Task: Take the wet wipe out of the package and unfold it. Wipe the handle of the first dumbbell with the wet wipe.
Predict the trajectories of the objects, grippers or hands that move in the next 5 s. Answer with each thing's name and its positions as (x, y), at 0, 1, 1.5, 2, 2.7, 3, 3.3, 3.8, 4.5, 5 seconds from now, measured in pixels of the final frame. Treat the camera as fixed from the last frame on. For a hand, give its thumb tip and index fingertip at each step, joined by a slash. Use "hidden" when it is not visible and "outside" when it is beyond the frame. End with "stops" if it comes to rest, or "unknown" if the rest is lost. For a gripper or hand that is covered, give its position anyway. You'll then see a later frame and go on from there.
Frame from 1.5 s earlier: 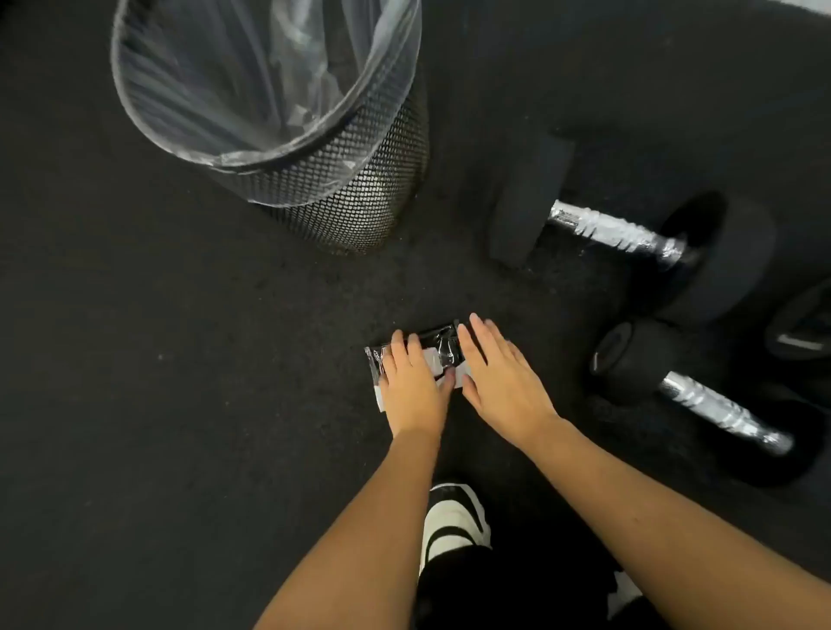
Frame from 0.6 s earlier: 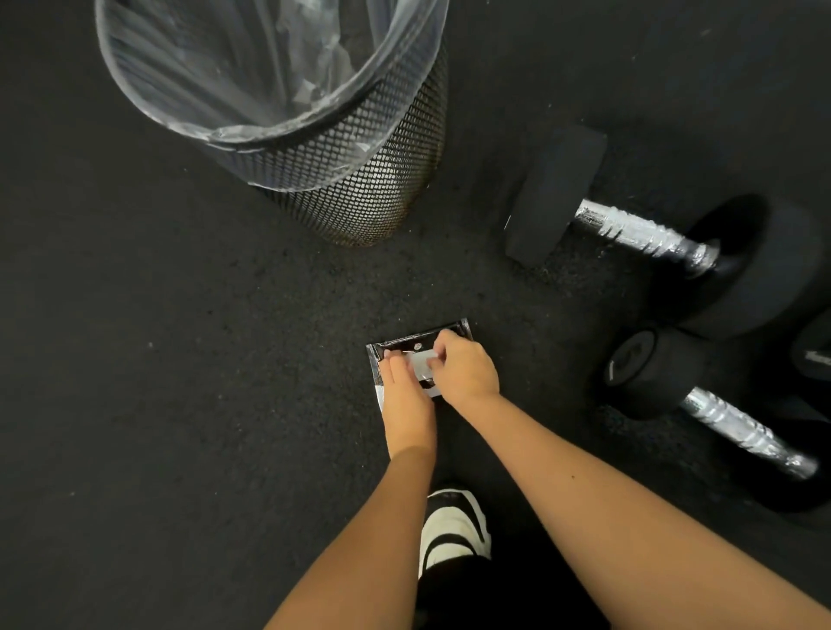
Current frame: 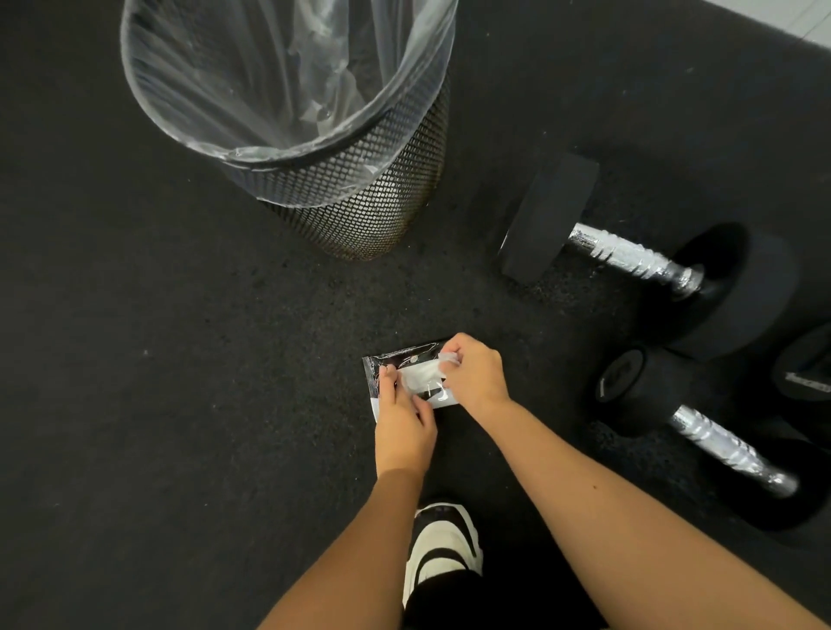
white wet wipe: (422, 377) (577, 261) (689, 225) (701, 242) (710, 234) (671, 212) (595, 209) hidden hidden (604, 220)
black and white wet wipe package: (414, 378) (493, 375) stops
left hand: (417, 392)/(404, 373) (581, 230)/(551, 214) (682, 224)/(695, 183) (692, 224)/(691, 222) (657, 186)/(710, 220) (666, 130)/(645, 153) (610, 169)/(593, 151) (606, 173)/(593, 153) (596, 170)/(588, 152) (594, 171)/(587, 154)
right hand: (448, 359)/(441, 356) (594, 241)/(578, 245) (706, 245)/(708, 180) (727, 233)/(722, 224) (684, 248)/(697, 211) (690, 210)/(675, 194) (604, 232)/(598, 205) (591, 227)/(580, 219) (603, 228)/(575, 218) (594, 243)/(573, 211)

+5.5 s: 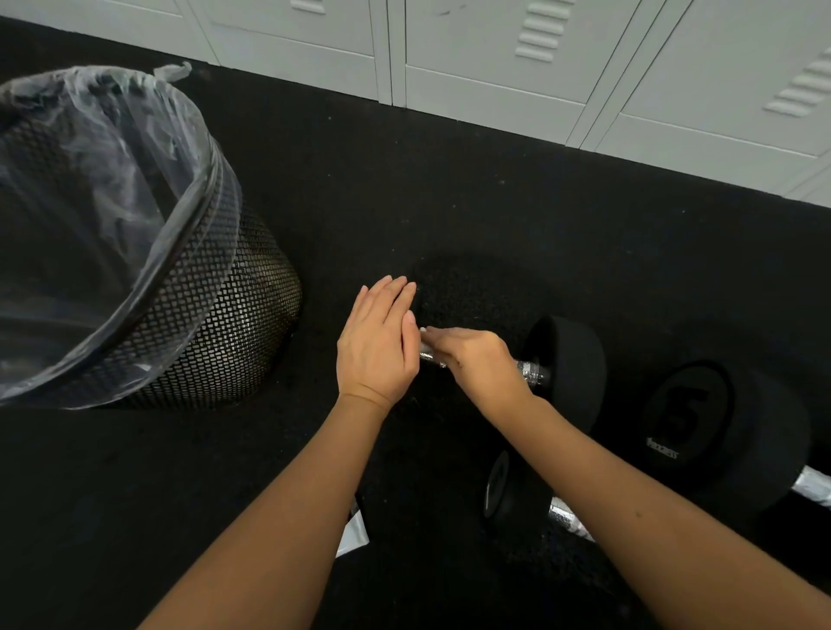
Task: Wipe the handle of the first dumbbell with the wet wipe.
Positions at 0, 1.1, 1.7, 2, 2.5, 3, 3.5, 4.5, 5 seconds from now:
white wet wipe: hidden (436, 336) (434, 351) (433, 360) (431, 374) hidden hidden (438, 412) (434, 364)
right hand: (430, 354)/(416, 325) (444, 329)/(424, 324) (448, 383)/(419, 349) (450, 379)/(424, 348) (455, 385)/(429, 369) (439, 348)/(418, 321) (431, 345)/(423, 329) (441, 419)/(442, 405) (429, 370)/(428, 362)

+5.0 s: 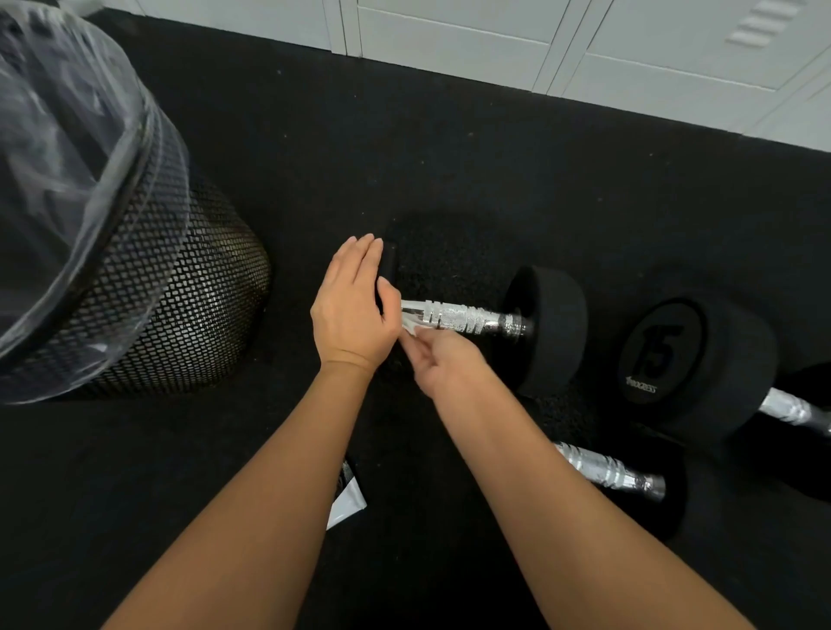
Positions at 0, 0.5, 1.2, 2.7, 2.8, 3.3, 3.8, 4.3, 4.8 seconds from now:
white wet wipe: (415, 325) (413, 327) (412, 327) (412, 329) (421, 319) (439, 304) (447, 301) (436, 301) (433, 305)
right hand: (411, 331)/(409, 324) (399, 332)/(402, 328) (409, 328)/(407, 316) (430, 330)/(399, 310) (445, 320)/(413, 298) (463, 311)/(441, 292) (465, 301)/(444, 287) (448, 289)/(431, 290) (453, 324)/(432, 303)

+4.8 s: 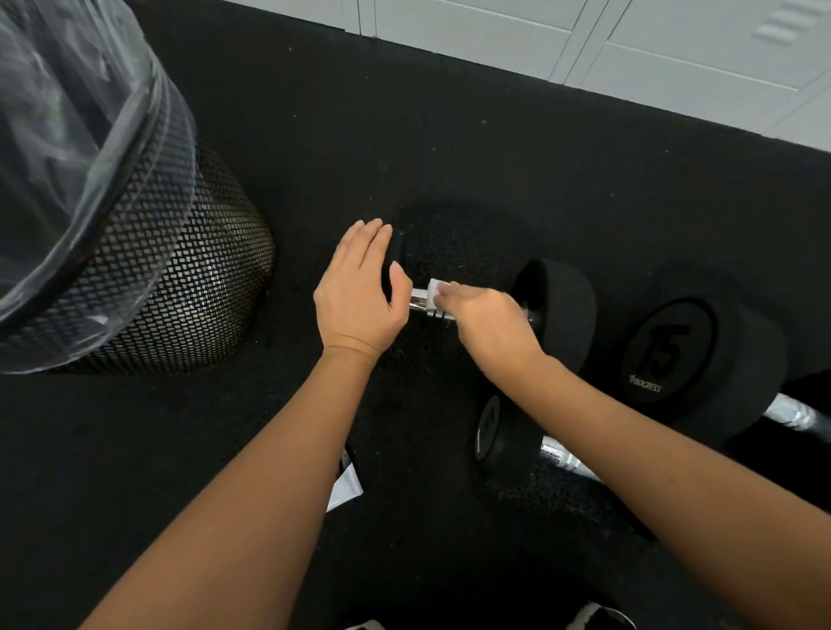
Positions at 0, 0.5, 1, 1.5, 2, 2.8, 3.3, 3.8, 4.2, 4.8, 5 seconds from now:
white wet wipe: (439, 294) (451, 309) (451, 303) (434, 301) (455, 327) (451, 334) (451, 320) (445, 323) (448, 323) stops
right hand: (458, 314)/(438, 292) (484, 329)/(452, 305) (477, 322)/(453, 300) (453, 316)/(429, 291) (492, 355)/(459, 334) (450, 338)/(451, 333) (449, 324)/(447, 325) (437, 327)/(436, 325) (441, 327)/(438, 313) (446, 333)/(440, 330) (440, 330)/(440, 324)

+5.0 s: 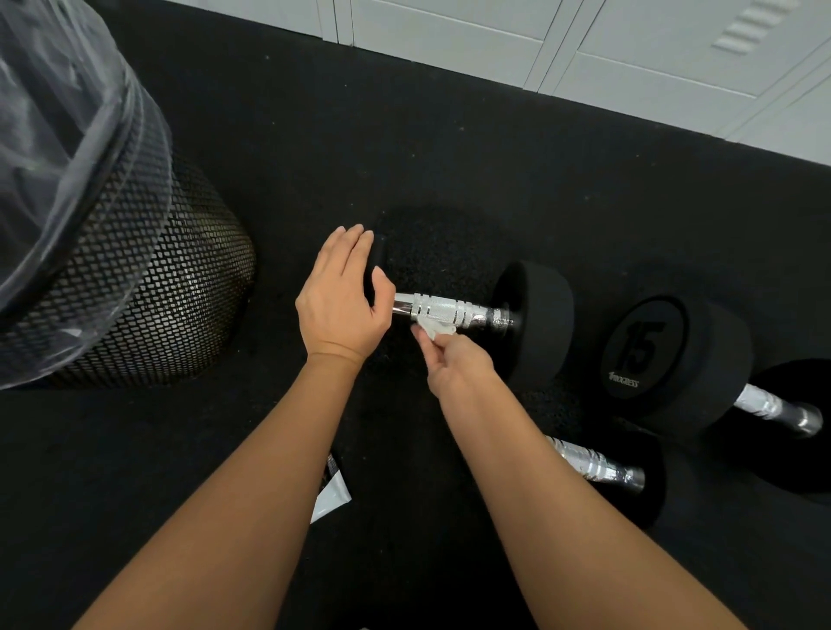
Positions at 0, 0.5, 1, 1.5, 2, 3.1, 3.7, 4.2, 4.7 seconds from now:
white wet wipe: (435, 326) (438, 329) (511, 283) (494, 297) (494, 310) (495, 302) (485, 303) (493, 306) (491, 315)
left hand: (374, 263)/(364, 232) (374, 263)/(365, 235) (504, 276)/(491, 258) (486, 292)/(499, 297) (491, 315)/(496, 289) (487, 305)/(489, 300) (469, 298)/(484, 291) (480, 300)/(497, 300) (455, 342)/(490, 321)
right hand: (424, 334)/(424, 328) (435, 336)/(433, 329) (515, 286)/(521, 282) (548, 258)/(543, 259) (533, 265)/(526, 248) stops

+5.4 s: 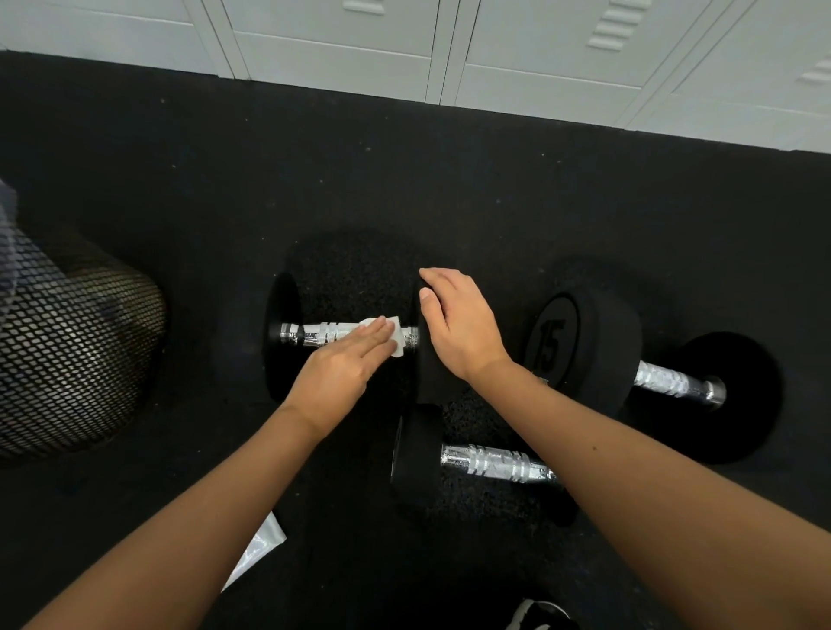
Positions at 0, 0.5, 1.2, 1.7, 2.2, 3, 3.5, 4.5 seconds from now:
white wet wipe: (387, 334) (388, 325) (401, 341) (401, 356) (379, 371) (393, 358) (393, 355) (376, 355)
left hand: (349, 373)/(384, 342) (352, 366)/(386, 336) (371, 380)/(397, 352) (380, 389)/(405, 364) (370, 379)/(384, 363) (390, 366)/(388, 351) (392, 363)/(392, 353) (380, 369)/(376, 360)

